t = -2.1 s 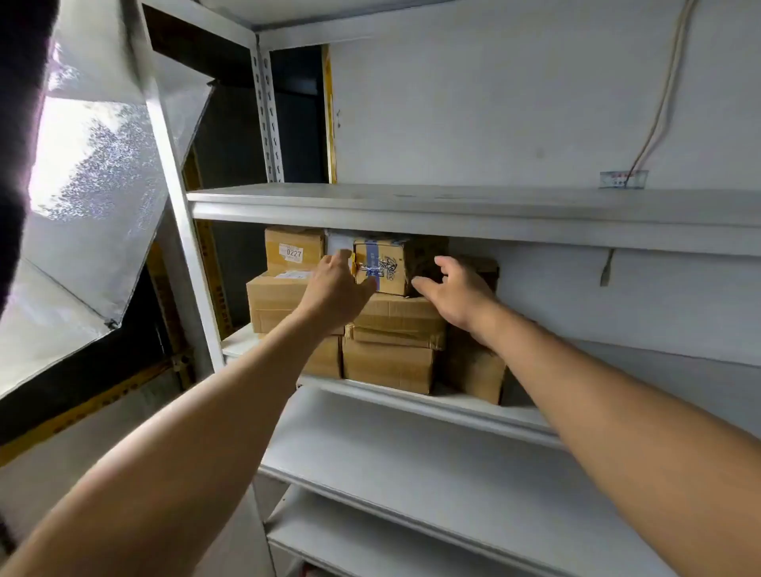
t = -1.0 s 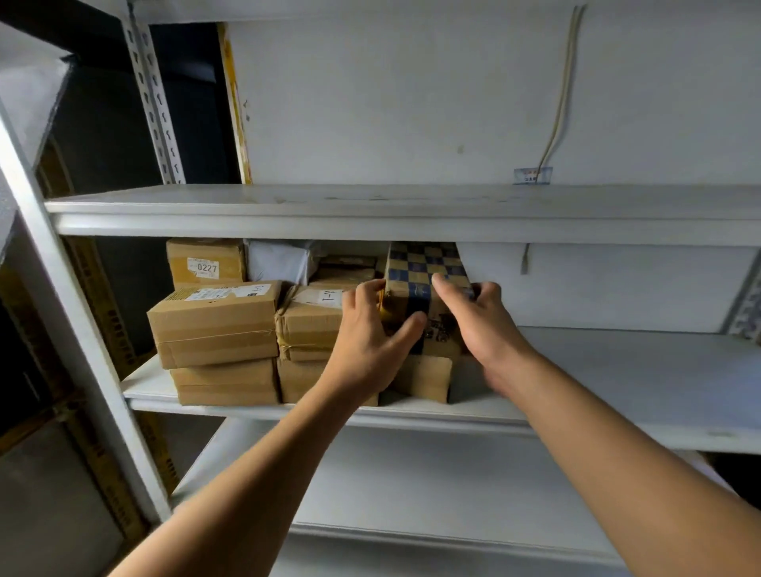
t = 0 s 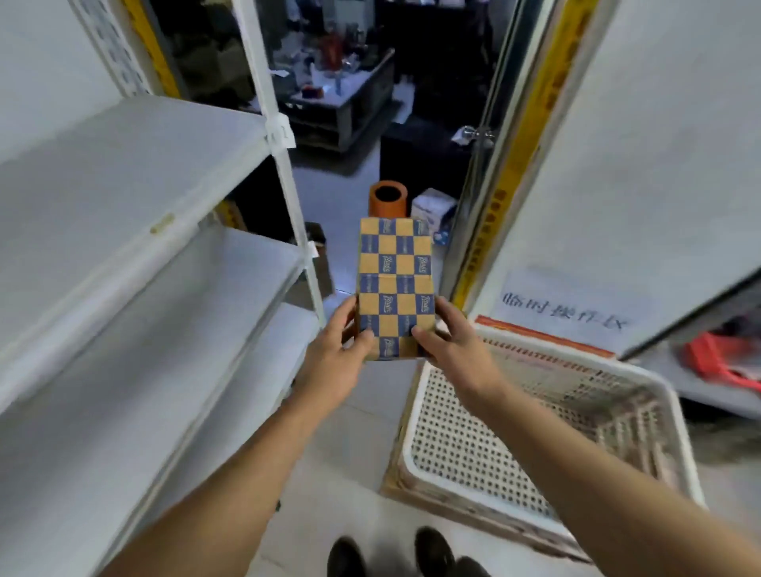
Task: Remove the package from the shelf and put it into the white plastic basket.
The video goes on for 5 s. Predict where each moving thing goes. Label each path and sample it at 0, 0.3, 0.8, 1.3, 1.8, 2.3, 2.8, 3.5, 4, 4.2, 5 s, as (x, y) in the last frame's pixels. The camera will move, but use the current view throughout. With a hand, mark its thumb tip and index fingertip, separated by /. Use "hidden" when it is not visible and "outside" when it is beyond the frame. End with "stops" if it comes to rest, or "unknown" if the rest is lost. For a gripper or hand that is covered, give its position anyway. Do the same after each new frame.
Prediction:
blue checkered cardboard box: (396, 285) (483, 340) (477, 387) (451, 391) (451, 393) (447, 402) stops
plain brown cardboard box: outside outside outside outside outside outside outside outside outside outside (309, 267)
left hand: (370, 329)/(367, 292) (455, 371)/(454, 339) (459, 407)/(456, 384) (435, 415)/(433, 398) (436, 417)/(432, 411) (444, 370)/(444, 368) (240, 359)/(233, 348) unknown
right hand: (418, 330)/(421, 296) (497, 383)/(505, 353) (488, 418)/(499, 400) (458, 421)/(467, 407) (460, 419)/(470, 407) (472, 370)/(470, 366) (304, 328)/(294, 317) outside outside outside (348, 296)/(346, 264)

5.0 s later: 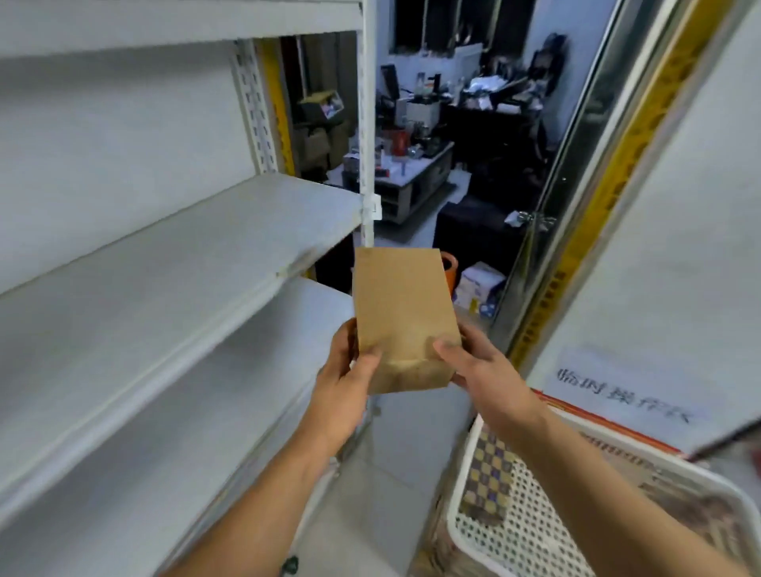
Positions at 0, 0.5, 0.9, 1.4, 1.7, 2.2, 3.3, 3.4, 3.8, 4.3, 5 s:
plain brown cardboard box: (404, 315) (553, 424) (567, 496) (536, 488) (536, 492) stops
cardboard box labeled A-1 and 0180: hidden hidden hidden hidden hidden hidden hidden hidden hidden outside (283, 295)
left hand: (378, 350)/(369, 321) (549, 433)/(532, 405) (550, 498)/(536, 470) (521, 500)/(513, 475) (515, 496)/(512, 476) (529, 469)/(526, 458) outside outside unknown
right hand: (438, 342)/(437, 316) (586, 449)/(588, 432) (587, 520)/(591, 508) (554, 518)/(562, 501) (552, 517)/(562, 501) (552, 488)/(557, 479) (58, 534)/(29, 500) outside unknown

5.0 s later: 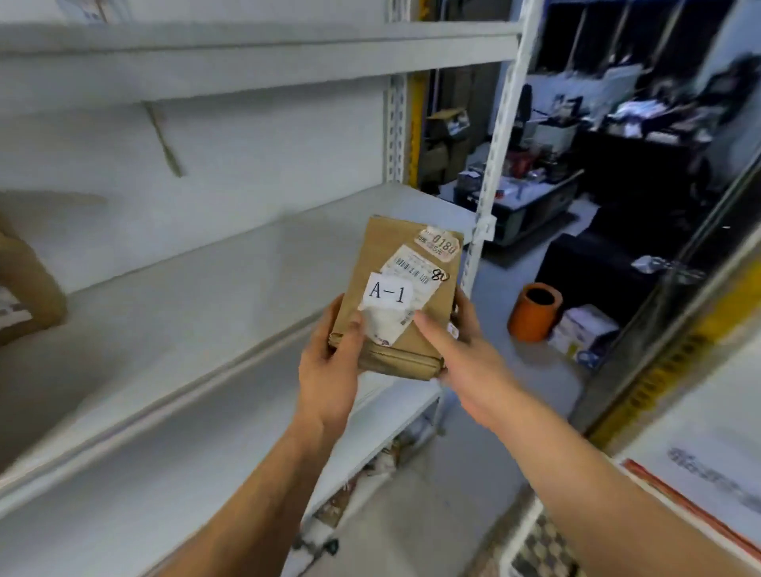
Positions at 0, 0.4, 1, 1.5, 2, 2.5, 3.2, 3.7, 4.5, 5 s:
cardboard box labeled A-1 and 0180: (400, 294) (612, 411) outside outside outside outside outside stops
left hand: (359, 317)/(357, 296) (577, 410)/(580, 397) outside outside outside outside (585, 490)/(579, 485) (371, 438)/(349, 418) outside outside
right hand: (415, 311)/(441, 280) (642, 433)/(643, 416) outside outside outside outside (650, 514)/(644, 496) (443, 419)/(431, 397) outside outside

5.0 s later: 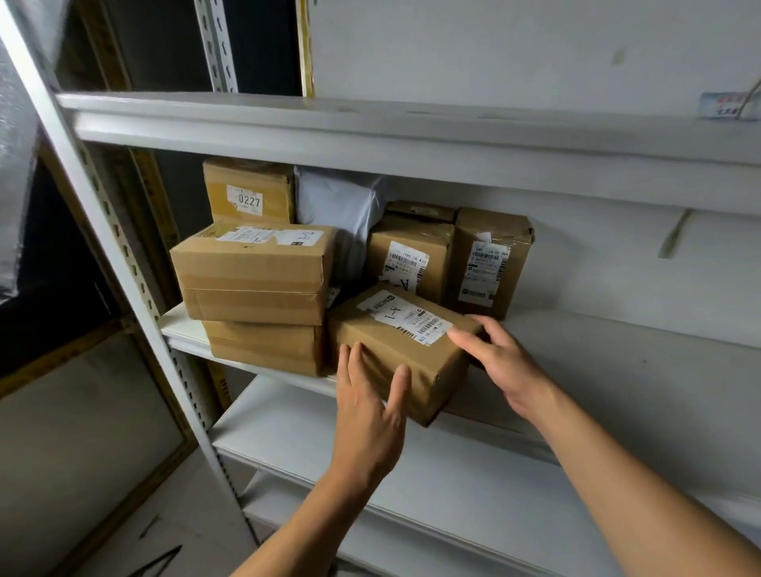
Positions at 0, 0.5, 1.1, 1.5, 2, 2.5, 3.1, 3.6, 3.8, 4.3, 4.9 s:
cardboard box labeled A-1: (404, 345) (504, 372) outside hidden hidden hidden hidden hidden hidden hidden hidden
left hand: (404, 366)/(358, 334) (475, 376)/(462, 340) outside outside unknown
right hand: (448, 328)/(455, 316) (549, 387)/(532, 380) outside unknown

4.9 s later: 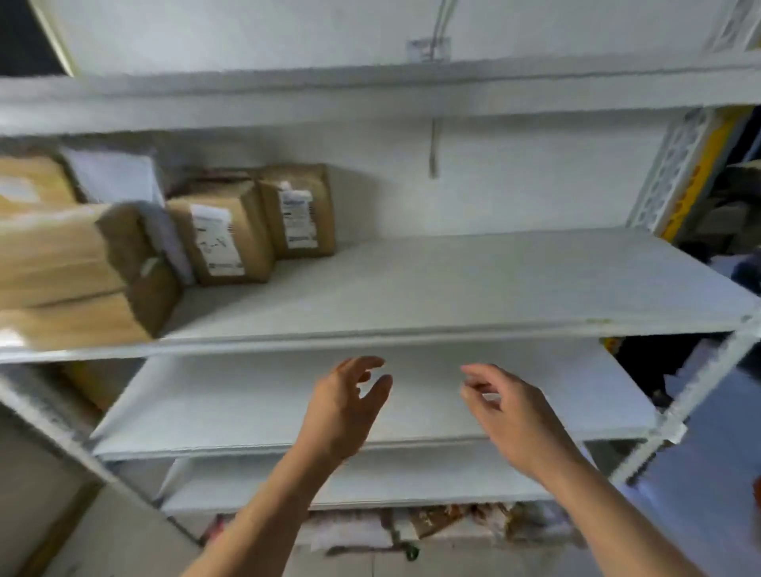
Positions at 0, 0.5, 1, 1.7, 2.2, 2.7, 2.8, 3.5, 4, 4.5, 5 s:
cardboard box labeled A-2: (65, 252) (65, 252) (65, 258) (275, 302) (427, 268) (722, 435) outside outside outside outside outside
left hand: (389, 376)/(387, 360) (124, 283)/(97, 263) outside (161, 230)/(185, 245) (373, 247)/(383, 232) (666, 395)/(689, 369) (737, 454)/(757, 428) outside outside outside outside
right hand: (464, 391)/(461, 369) (210, 283)/(215, 264) (47, 228)/(77, 218) (285, 232)/(283, 236) (435, 262)/(464, 246) outside outside outside outside outside outside

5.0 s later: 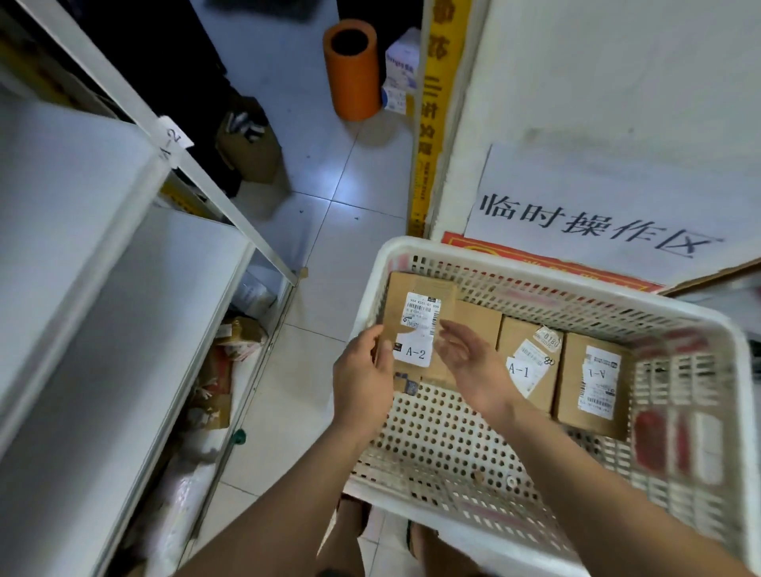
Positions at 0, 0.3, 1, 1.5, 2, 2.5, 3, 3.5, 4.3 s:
left hand: (386, 338)/(384, 325) (289, 373)/(292, 351) unknown
right hand: (440, 336)/(442, 317) (378, 355)/(366, 332) unknown

